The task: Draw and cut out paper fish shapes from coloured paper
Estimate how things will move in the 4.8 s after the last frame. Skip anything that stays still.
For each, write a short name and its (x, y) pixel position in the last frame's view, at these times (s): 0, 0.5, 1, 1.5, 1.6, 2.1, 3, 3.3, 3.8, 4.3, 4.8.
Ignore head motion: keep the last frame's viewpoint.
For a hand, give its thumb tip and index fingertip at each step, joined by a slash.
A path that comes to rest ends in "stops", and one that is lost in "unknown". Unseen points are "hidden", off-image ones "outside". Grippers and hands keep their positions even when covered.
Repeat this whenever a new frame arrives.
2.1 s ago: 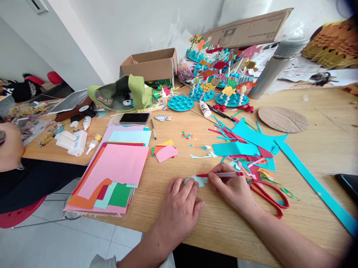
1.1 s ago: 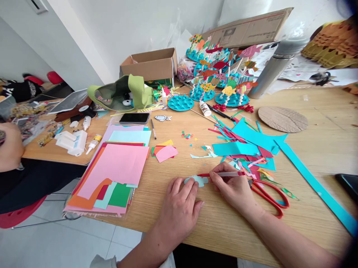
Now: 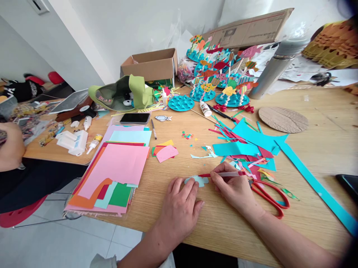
red and white pen: (222, 174) (223, 174) (223, 174) (220, 175) (220, 175) (220, 175) (232, 173) (240, 175) (211, 184) (212, 182) (214, 180)
left hand: (201, 202)/(199, 184) (202, 203)/(199, 184) (201, 202)/(200, 184) (202, 202)/(199, 184) (201, 202)/(199, 184) (201, 202)/(199, 184) (201, 201)/(199, 183) (191, 196)/(189, 178) (176, 192)/(175, 182) (178, 192)/(181, 183) (180, 191)/(183, 185)
right hand: (210, 171)/(214, 177) (211, 171)/(214, 177) (210, 171)/(215, 177) (207, 173)/(211, 178) (207, 173)/(211, 178) (207, 174)/(210, 178) (219, 167)/(221, 171) (224, 167)/(218, 164) (213, 186)/(199, 184) (210, 185)/(200, 181) (212, 182)/(201, 177)

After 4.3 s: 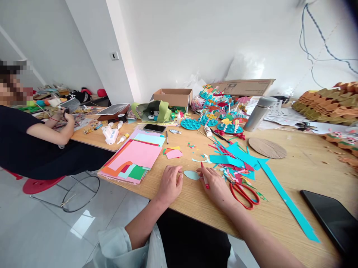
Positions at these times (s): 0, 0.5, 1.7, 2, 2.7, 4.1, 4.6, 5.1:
red and white pen: (205, 176) (206, 173) (203, 142) (204, 141) (200, 132) (211, 161) stops
light blue paper fish: (192, 175) (194, 172) (193, 148) (194, 147) (194, 139) stops
left hand: (180, 175)/(183, 168) (181, 175)/(184, 171) (186, 181)/(190, 174) (187, 182)/(191, 176) (200, 172)/(202, 170) (176, 156)/(177, 146) (175, 157)/(180, 148) (176, 152)/(180, 145)
right hand: (203, 178)/(196, 174) (204, 174)/(197, 170) (201, 146)/(198, 147) (202, 146)/(198, 146) (200, 138)/(196, 138) (205, 162)/(201, 161) stops

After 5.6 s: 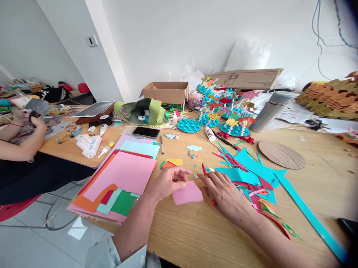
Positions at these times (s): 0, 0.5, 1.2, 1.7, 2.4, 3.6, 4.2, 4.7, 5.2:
red and white pen: (208, 184) (209, 162) (214, 164) stops
small pink paper piece: (187, 193) (188, 190) (199, 194) (204, 203) (192, 178) (199, 169) (200, 169) (198, 168) (193, 164)
red-handled scissors: (274, 223) (274, 223) (274, 223) (262, 225) (246, 185) (227, 176) (224, 178) (223, 179) (212, 191)
left hand: (188, 187)/(193, 176) (189, 183)/(191, 173) (205, 196)/(201, 189) (206, 203)/(199, 201) (194, 176)/(189, 176) (207, 171)/(206, 170) (206, 171)/(206, 171) (207, 173)/(208, 175) (201, 167)/(200, 168)
right hand: (207, 186)/(197, 177) (212, 163)/(206, 159) (205, 186)/(207, 196) (273, 240)/(265, 235) (236, 186)/(236, 185) (217, 172)/(216, 173) (213, 175)/(213, 179) (217, 171)/(213, 179) (203, 181)/(203, 197)

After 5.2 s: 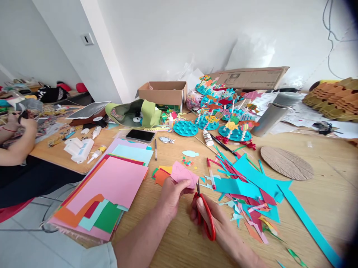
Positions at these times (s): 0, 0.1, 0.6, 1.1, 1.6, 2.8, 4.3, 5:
right hand: (195, 197)/(194, 215) (194, 198)/(193, 216) (191, 202)/(195, 220) (190, 203)/(194, 220) (189, 204)/(195, 220) (190, 200)/(195, 218) stops

